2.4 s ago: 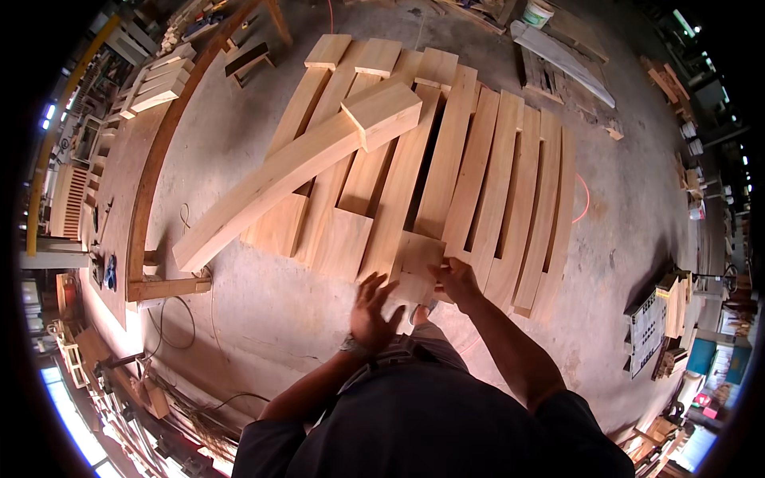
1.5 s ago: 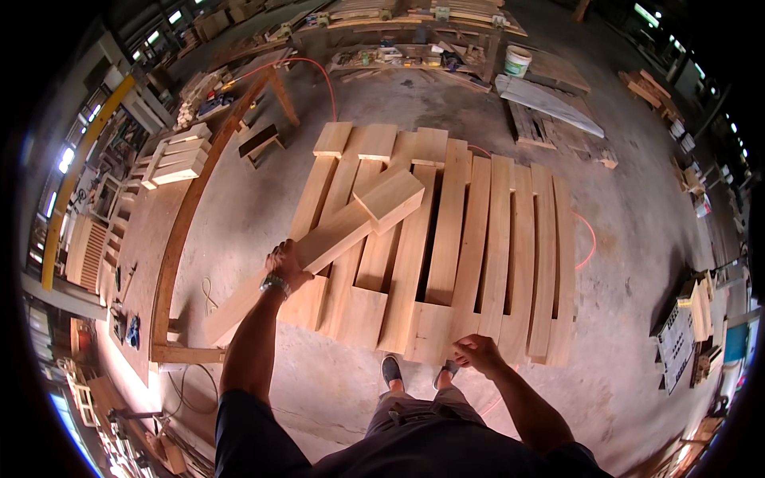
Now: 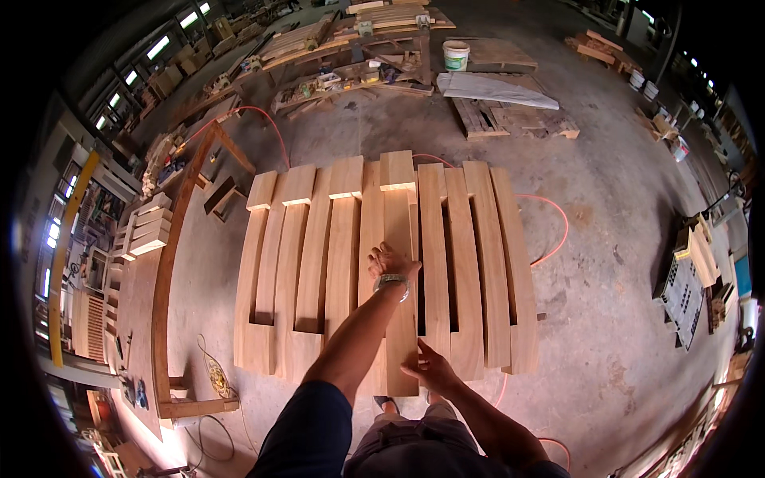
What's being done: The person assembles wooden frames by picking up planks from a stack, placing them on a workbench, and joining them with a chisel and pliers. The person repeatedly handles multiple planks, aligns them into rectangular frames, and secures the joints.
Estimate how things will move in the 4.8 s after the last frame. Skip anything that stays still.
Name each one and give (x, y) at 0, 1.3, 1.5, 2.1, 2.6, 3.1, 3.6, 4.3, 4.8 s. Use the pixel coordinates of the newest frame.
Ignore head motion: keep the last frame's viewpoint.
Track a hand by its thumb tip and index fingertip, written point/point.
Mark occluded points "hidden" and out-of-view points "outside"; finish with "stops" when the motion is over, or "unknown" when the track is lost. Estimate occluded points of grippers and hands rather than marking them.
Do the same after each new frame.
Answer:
left hand: (414, 264)/(384, 247) (330, 439)/(329, 444) (347, 471)/(349, 477) outside outside outside (251, 468)/(255, 470) (213, 415)/(215, 416) (181, 355)/(183, 355)
right hand: (403, 368)/(415, 341) (417, 375)/(422, 375) (416, 401)/(421, 404) (435, 422)/(447, 426) (319, 453)/(327, 445) (292, 421)/(301, 422) (228, 389)/(235, 390) (252, 362)/(257, 366) (231, 303)/(235, 306)

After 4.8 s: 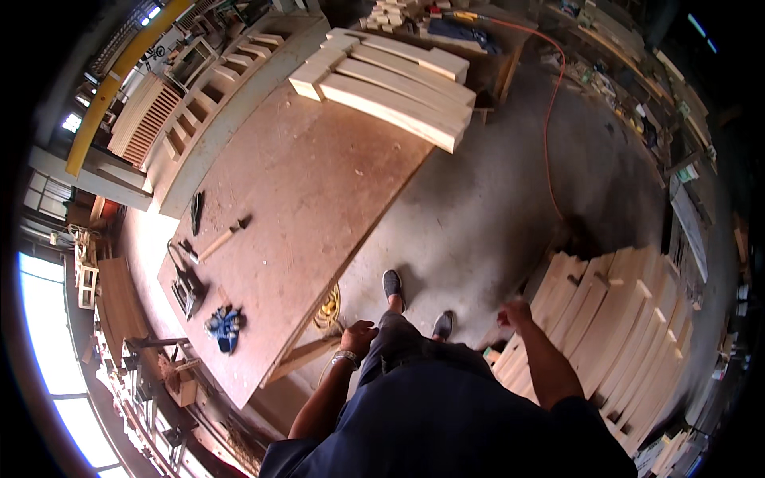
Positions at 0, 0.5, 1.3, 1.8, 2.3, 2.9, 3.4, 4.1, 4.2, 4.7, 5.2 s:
wooden plank with block end: (375, 109) (375, 109) (375, 109) (359, 138) (368, 149) (313, 185) (310, 207) (305, 212) (295, 214) (361, 253) (484, 360)
wooden plank with block end: (388, 88) (388, 88) (377, 88) (374, 111) (383, 118) (382, 124) (392, 140) (440, 238) (445, 267) (447, 411) (413, 471)
left hand: (377, 331)/(372, 325) (371, 238)/(363, 213) (377, 248)/(358, 217) (400, 164)/(367, 151) (396, 157)/(361, 144) (322, 220)/(309, 193) (324, 231)/(290, 219) (317, 234)/(291, 216) (311, 234)/(287, 216) (355, 292)/(349, 263) (463, 405)/(482, 375)
right hand: (500, 303)/(500, 308) (475, 218)/(490, 218) (429, 167)/(451, 128) (443, 223)/(466, 185) (446, 206)/(458, 186) (416, 175)/(426, 141) (397, 164)/(412, 138) (436, 275)/(459, 264) (439, 304)/(465, 295) (422, 424)/(443, 426) (389, 472)/outside

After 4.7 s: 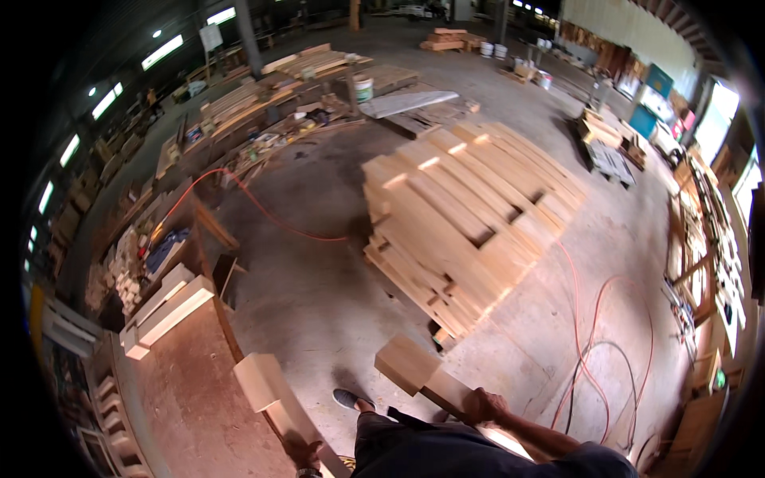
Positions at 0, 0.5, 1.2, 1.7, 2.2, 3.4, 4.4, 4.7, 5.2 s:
wooden plank with block end: (293, 425) (398, 357) (500, 287) (536, 272) (535, 263) (566, 264) (563, 273) (549, 251) (533, 199)
wooden plank with block end: (454, 396) (546, 422) (581, 399) (626, 328) (627, 247) (589, 148) (539, 143) stops
left hand: (320, 443)/(294, 437) (424, 387)/(396, 364) (518, 310)/(497, 286) (569, 290)/(548, 270) (564, 271)/(535, 261) (590, 255)/(575, 256) (589, 274)/(578, 285) (584, 246)/(569, 247) (562, 190)/(540, 179)
right hand: (465, 420)/(477, 399) (531, 449)/(549, 439) (563, 418)/(570, 426) (612, 354)/(618, 361) (622, 279)/(631, 273) (582, 158)/(575, 155) (526, 164)/(517, 159) (544, 185)/(541, 184) (550, 208)/(542, 185)

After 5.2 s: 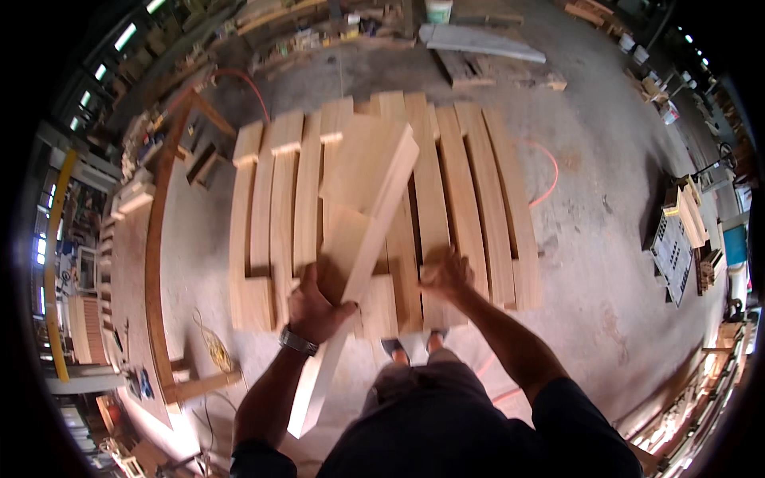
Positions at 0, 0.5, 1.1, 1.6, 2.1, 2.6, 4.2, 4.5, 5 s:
wooden plank with block end: (345, 271) (384, 238) (452, 216) (517, 190) (479, 188) (468, 190) (461, 226) stops
left hand: (352, 304)/(321, 262) (389, 267)/(371, 233) (472, 259)/(499, 238) (517, 166)/(486, 146) (470, 174)/(446, 156) (452, 215)/(436, 192) (380, 447)/(379, 444) (367, 455)/(367, 453) outside
right hand: (416, 290)/(453, 247) (430, 287)/(457, 246) (545, 303)/(572, 263) (477, 317)/(520, 280) (465, 308)/(496, 263) (463, 282)/(483, 259) (478, 378)/(486, 385) (436, 378)/(446, 383) (346, 403)/(355, 397)

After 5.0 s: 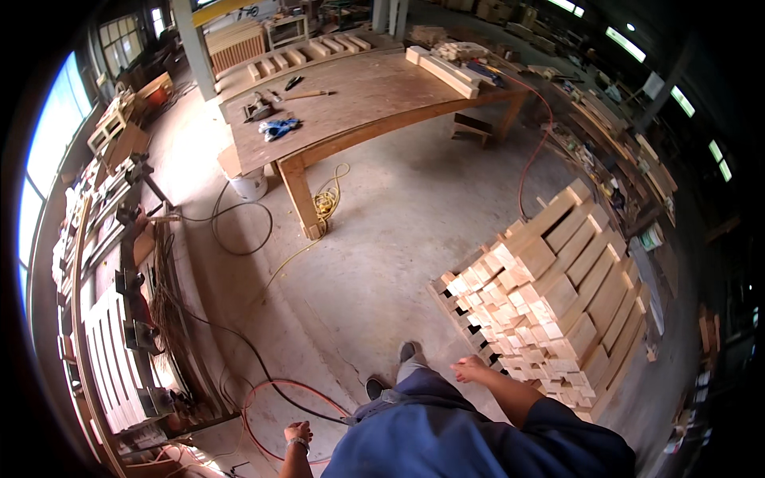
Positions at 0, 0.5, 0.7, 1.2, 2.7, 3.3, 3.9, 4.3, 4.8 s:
wooden plank with block end: (441, 73) (441, 73) (441, 73) (441, 73) (441, 73) (428, 68) (401, 81) (390, 93) (388, 102)
wooden plank with block end: (451, 68) (451, 68) (451, 68) (451, 68) (451, 68) (451, 68) (444, 68) (447, 79) (448, 97)
left hand: (308, 422)/(307, 423) (327, 380)/(326, 383) (303, 322)/(307, 327) (326, 234)/(321, 239) (434, 122)/(432, 124) (431, 92)/(417, 89) (400, 102)/(392, 90) (391, 113)/(371, 100) (393, 108)/(379, 103)
right hand: (450, 366)/(453, 369) (427, 310)/(431, 314) (416, 261)/(419, 267) (433, 286)/(434, 296) (469, 112)/(482, 110) (442, 99)/(449, 100) (463, 94)/(471, 83) (458, 96)/(469, 89) (453, 104)/(462, 102)

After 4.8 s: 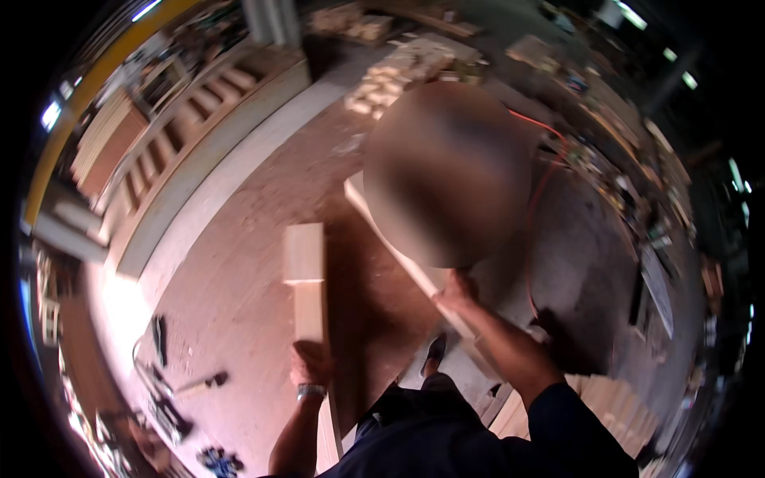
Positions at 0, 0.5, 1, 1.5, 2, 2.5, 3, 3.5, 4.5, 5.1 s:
wooden plank with block end: (311, 335) (318, 311) (453, 403) outside outside outside outside outside outside (539, 468)
wooden plank with block end: (421, 275) (487, 436) outside outside outside outside outside outside outside (621, 476)
left hand: (329, 357)/(297, 344) (331, 362)/(305, 334) (436, 447)/(437, 416) outside outside outside outside outside outside outside
right hand: (436, 297)/(451, 272) (469, 456)/(488, 446) outside outside outside outside outside outside (618, 474)/(618, 473) outside

